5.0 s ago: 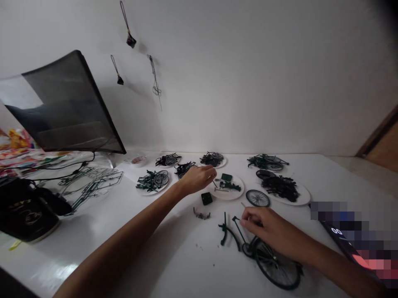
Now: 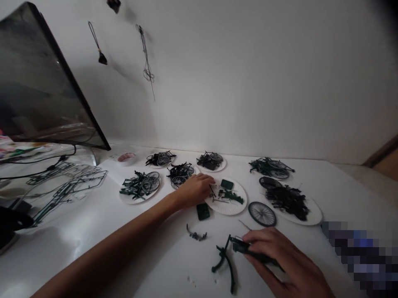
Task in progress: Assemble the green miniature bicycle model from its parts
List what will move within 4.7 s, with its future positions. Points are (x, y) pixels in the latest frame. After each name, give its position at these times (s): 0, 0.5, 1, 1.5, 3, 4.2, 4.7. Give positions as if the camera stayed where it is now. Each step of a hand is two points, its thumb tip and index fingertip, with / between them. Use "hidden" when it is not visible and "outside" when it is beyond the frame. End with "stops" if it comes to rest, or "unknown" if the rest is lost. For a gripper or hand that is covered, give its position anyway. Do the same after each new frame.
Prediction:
green miniature bicycle frame with rear wheel: (248, 248) (247, 254) (241, 254) (260, 256) (281, 263) (259, 248) (257, 249)
left hand: (212, 189)/(215, 184) (212, 192)/(217, 193) (215, 192)/(219, 191) (246, 233)/(267, 246) (260, 237)/(265, 243) (252, 217)/(251, 219) (251, 217)/(249, 221)
right hand: (251, 253)/(249, 251) (264, 262)/(251, 269) (265, 262)/(251, 266) (282, 264)/(272, 266) unknown

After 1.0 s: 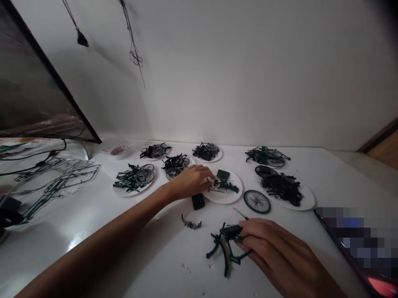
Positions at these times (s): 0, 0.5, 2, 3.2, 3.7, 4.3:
green miniature bicycle frame with rear wheel: (235, 240) (253, 242) (274, 248) (252, 234) stops
left hand: (211, 181)/(215, 180) (240, 220)/(260, 232) (254, 224)/(258, 229) (246, 204)/(245, 206) (245, 204)/(243, 208) (255, 205)/(247, 197)
right hand: (258, 247)/(244, 251) (275, 249)/(265, 251) unknown

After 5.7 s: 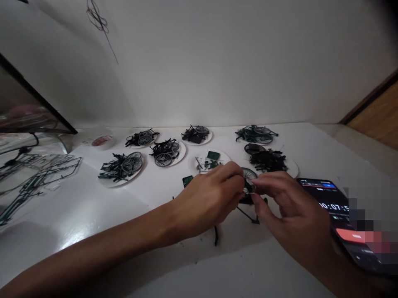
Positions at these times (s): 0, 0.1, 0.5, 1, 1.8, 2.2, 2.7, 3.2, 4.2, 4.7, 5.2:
green miniature bicycle frame with rear wheel: (248, 195) (249, 195) (250, 194) (252, 194) (259, 205) (258, 203) (247, 186) (249, 188) (247, 188) (245, 189) (247, 193)
left hand: (244, 191)/(243, 197) (246, 192)/(246, 194) (252, 200)/(261, 186) (244, 193)/(255, 189) (238, 202)/(265, 200) (241, 202)/(262, 196) (255, 194)/(259, 197) (251, 197)/(246, 198) (259, 203)/(252, 204) (243, 191)/(245, 192) (246, 193)/(246, 194)
right hand: (255, 194)/(253, 184) (257, 196)/(256, 185) (257, 199)/(255, 192) (255, 199)/(255, 191) (265, 215)/(267, 209) unknown

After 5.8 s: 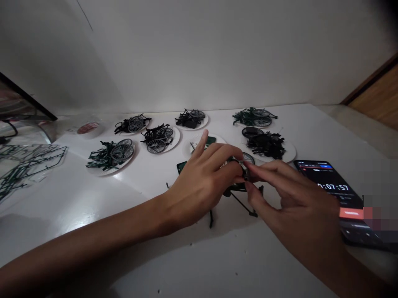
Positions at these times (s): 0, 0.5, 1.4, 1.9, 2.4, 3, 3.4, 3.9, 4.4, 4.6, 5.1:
green miniature bicycle frame with rear wheel: (241, 182) (242, 190) (245, 177) (241, 173) (236, 174) (238, 172) (232, 165) (231, 168) (233, 163) (232, 158) (237, 160)
left hand: (242, 174)/(240, 178) (238, 176)/(235, 180) (239, 174)/(245, 167) (238, 176)/(242, 168) (246, 182)/(238, 171) (242, 179)/(240, 168) (234, 171)/(234, 162) (231, 172)/(232, 166) (222, 153)/(218, 154) (220, 147)/(213, 152) (210, 136)/(208, 145)
right hand: (249, 181)/(241, 164) (250, 180)/(242, 168) (250, 180)/(244, 171) (252, 177)/(245, 167) (247, 178)/(241, 172) (248, 177)/(243, 167) (248, 172)/(248, 157) (248, 174)/(241, 165) (251, 164)/(258, 140) (253, 158)/(244, 151) (247, 161)/(243, 166)

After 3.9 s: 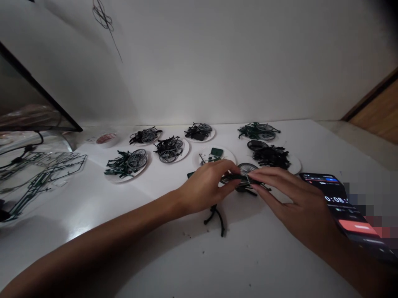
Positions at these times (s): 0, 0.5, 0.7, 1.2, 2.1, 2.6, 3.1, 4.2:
green miniature bicycle frame with rear wheel: (241, 179) (242, 174) (241, 169) (246, 171) (251, 165) (244, 179) (208, 228) (209, 225)
tiny green bicycle part: hidden hidden hidden hidden hidden (215, 172) (167, 193) hidden
left hand: (241, 182)/(242, 177) (232, 164)/(227, 165) (230, 159)/(223, 163) (221, 149)/(219, 157) (213, 156)/(216, 154) (218, 171)/(223, 172) (174, 189)/(174, 184) (212, 252)/(213, 254)
right hand: (257, 185)/(250, 176) (260, 175)/(264, 154) (261, 170)/(251, 164) (255, 173)/(251, 177) (261, 165)/(258, 171) (251, 179)/(244, 187) (220, 231)/(219, 227) (214, 227)/(221, 236)

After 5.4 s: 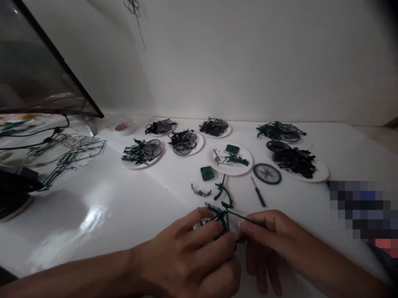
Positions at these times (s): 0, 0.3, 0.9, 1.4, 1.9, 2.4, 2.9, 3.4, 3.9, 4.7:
green miniature bicycle frame with rear wheel: (223, 222) (221, 214) (225, 207) (228, 222) (225, 219) (226, 218) (227, 217) (224, 214) (223, 208) (223, 212)
green square plastic piece: (232, 149) (232, 149) (232, 149) (232, 149) (232, 149) (232, 149) (232, 149) (237, 147) (245, 149) hidden
left hand: (226, 258)/(225, 265) (225, 251)/(231, 253) (233, 235)/(240, 219) (237, 243)/(236, 223) (230, 236)/(231, 226) (235, 236)/(229, 231) (237, 238)/(232, 231) (234, 233)/(231, 228) (229, 234)/(232, 229) (228, 236)/(230, 233)
right hand: (236, 220)/(238, 243) (233, 225)/(223, 220) (232, 217)/(232, 197) (231, 224)/(235, 197) (230, 223)/(236, 198) (235, 221)/(235, 203) (240, 159)/(240, 156) (237, 149)/(235, 142) (240, 149)/(241, 152) (229, 157)/(233, 156)

